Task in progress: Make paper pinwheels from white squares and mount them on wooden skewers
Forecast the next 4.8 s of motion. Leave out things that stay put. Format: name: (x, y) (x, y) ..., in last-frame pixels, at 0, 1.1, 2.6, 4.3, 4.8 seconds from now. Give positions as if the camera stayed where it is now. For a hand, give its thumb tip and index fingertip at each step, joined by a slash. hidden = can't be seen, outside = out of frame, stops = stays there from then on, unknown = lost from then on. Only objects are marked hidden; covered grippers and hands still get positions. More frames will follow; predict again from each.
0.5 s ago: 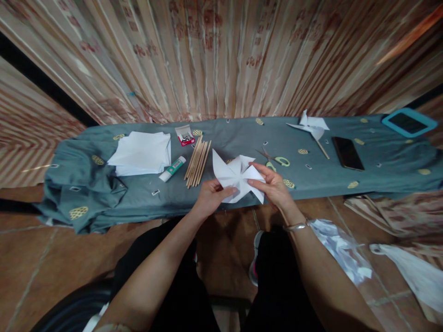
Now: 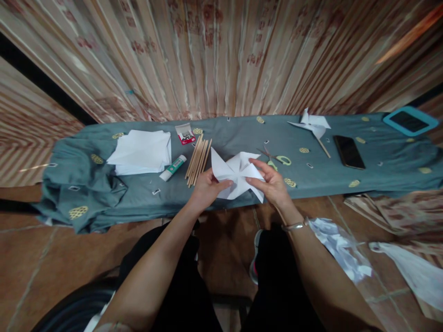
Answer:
white paper pinwheel: (237, 175) (222, 169) (124, 153) (130, 154) (145, 155)
left hand: (237, 184)/(230, 174) (222, 171)/(214, 164) (127, 158)/(113, 151) (130, 158)/(118, 152) (148, 157)/(138, 151)
right hand: (246, 180)/(248, 161) (252, 170)/(257, 155) (184, 139)/(183, 141) unknown

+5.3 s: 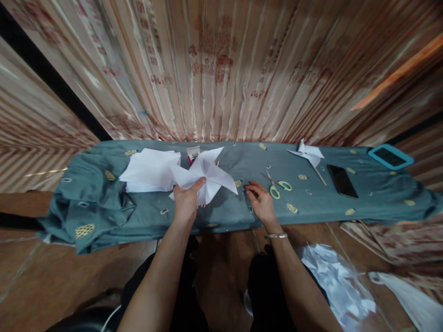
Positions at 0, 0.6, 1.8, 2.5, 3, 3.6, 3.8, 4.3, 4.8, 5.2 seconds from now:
white paper pinwheel: (206, 176) (225, 176) (223, 173) (226, 179) (239, 186) (242, 186) (245, 186) (248, 188) stops
small metal thumbtack: (244, 187) hidden hidden (253, 192) (266, 194) (260, 197) (254, 199) stops
left hand: (206, 178)/(199, 174) (226, 177)/(218, 172) (225, 175)/(218, 171) (227, 180)/(220, 176) (241, 187)/(233, 183) (246, 191)/(238, 186) (248, 193)/(242, 187) (252, 199)/(250, 189) stops
right hand: (249, 192)/(244, 189) (247, 193)/(240, 191) (244, 192)/(242, 193) (254, 192)/(255, 194) (267, 195)/(268, 197) (262, 199)/(262, 200) (256, 202)/(254, 203) stops

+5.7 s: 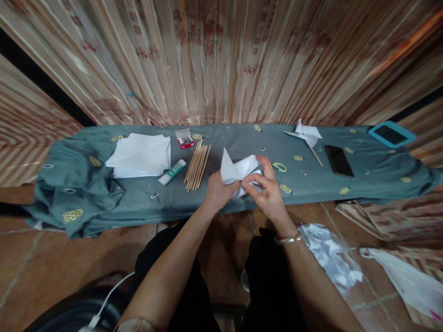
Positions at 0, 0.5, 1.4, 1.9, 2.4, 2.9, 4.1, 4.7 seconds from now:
left hand: (240, 182)/(238, 170) (242, 180)/(238, 174) (238, 180)/(234, 174) (238, 181)/(233, 176) stops
right hand: (243, 183)/(243, 185) (243, 182)/(245, 185) (240, 181)/(263, 156) (239, 182)/(248, 165) (239, 183)/(240, 179) stops

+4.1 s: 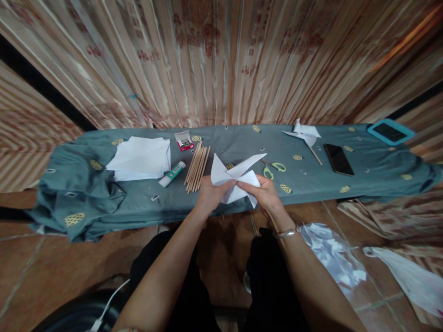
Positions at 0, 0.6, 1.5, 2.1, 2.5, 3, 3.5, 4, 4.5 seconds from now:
white paper pinwheel: (235, 177) (233, 177) (234, 182) (236, 185) (245, 196) (247, 202) (241, 206) (245, 259) (269, 240)
wooden skewer: hidden hidden hidden hidden hidden (206, 156) (218, 173) (218, 203) (259, 200)
left hand: (237, 181)/(230, 179) (234, 182)/(232, 179) (234, 183)/(229, 178) (239, 189)/(235, 184) (203, 176)/(206, 167) (207, 161)/(211, 154) (224, 164)/(224, 160) (228, 188)/(231, 189) (265, 207)/(259, 206)
right hand: (237, 183)/(239, 178) (235, 185)/(237, 178) (241, 184)/(239, 182) (238, 191)/(240, 186) (250, 197)/(250, 194) (253, 204)/(254, 206) (247, 210)/(245, 210) (254, 257)/(241, 259) (284, 239)/(277, 229)

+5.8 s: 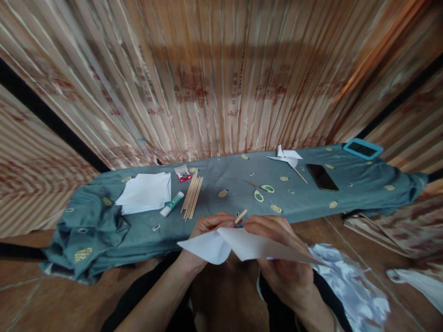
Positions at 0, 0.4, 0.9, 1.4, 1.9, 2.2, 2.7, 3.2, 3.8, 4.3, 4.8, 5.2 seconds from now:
white paper pinwheel: (239, 244) (238, 243) (239, 239) (240, 222) (240, 221) (238, 220) (230, 220) stops
left hand: (239, 224)/(239, 226) (236, 231)/(238, 228) (236, 232)/(239, 233) (236, 224)/(237, 226) (239, 228)/(239, 225) (237, 233)/(241, 220) (231, 225)/(231, 223) stops
right hand: (254, 243)/(246, 231) (254, 243)/(245, 233) (253, 237)/(247, 234) (243, 220)/(244, 215) (242, 221)/(243, 215) (240, 220)/(243, 215) (232, 224)/(235, 219) (232, 225)/(235, 221) (229, 227)/(235, 226) (233, 227)/(236, 223) (237, 221)/(236, 222) (231, 226)/(234, 224)

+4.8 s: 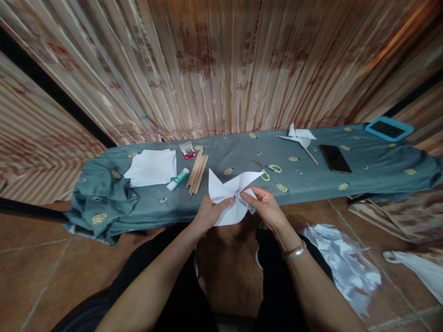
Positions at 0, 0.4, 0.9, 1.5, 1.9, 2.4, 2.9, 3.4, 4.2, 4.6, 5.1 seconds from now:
white paper pinwheel: (233, 196) (233, 196) (233, 193) (243, 183) (258, 176) (254, 177) (246, 177) (232, 182) (225, 174) (223, 171) (222, 171)
wooden skewer: hidden hidden hidden (215, 211) (204, 175) (203, 169) (207, 158) stops
small metal thumbtack: (235, 196) (234, 198) (234, 196) hidden hidden hidden hidden (233, 184) (226, 176) (224, 172) (224, 172)
left hand: (236, 200)/(234, 195) (236, 200)/(234, 197) (237, 200)/(236, 195) (214, 175)/(229, 185) (195, 161)/(200, 158) (200, 164)/(202, 162) (209, 167)/(208, 165) (234, 186)/(233, 186) (226, 175)/(225, 176) stops
right hand: (241, 194)/(240, 196) (235, 199)/(238, 198) (234, 197)/(238, 196) (245, 185)/(246, 182) (260, 176)/(260, 175) (258, 177)/(256, 178) (248, 178)/(249, 177) (234, 184)/(236, 184) (228, 175)/(236, 168) (230, 175)/(228, 169) (227, 175)/(225, 171)

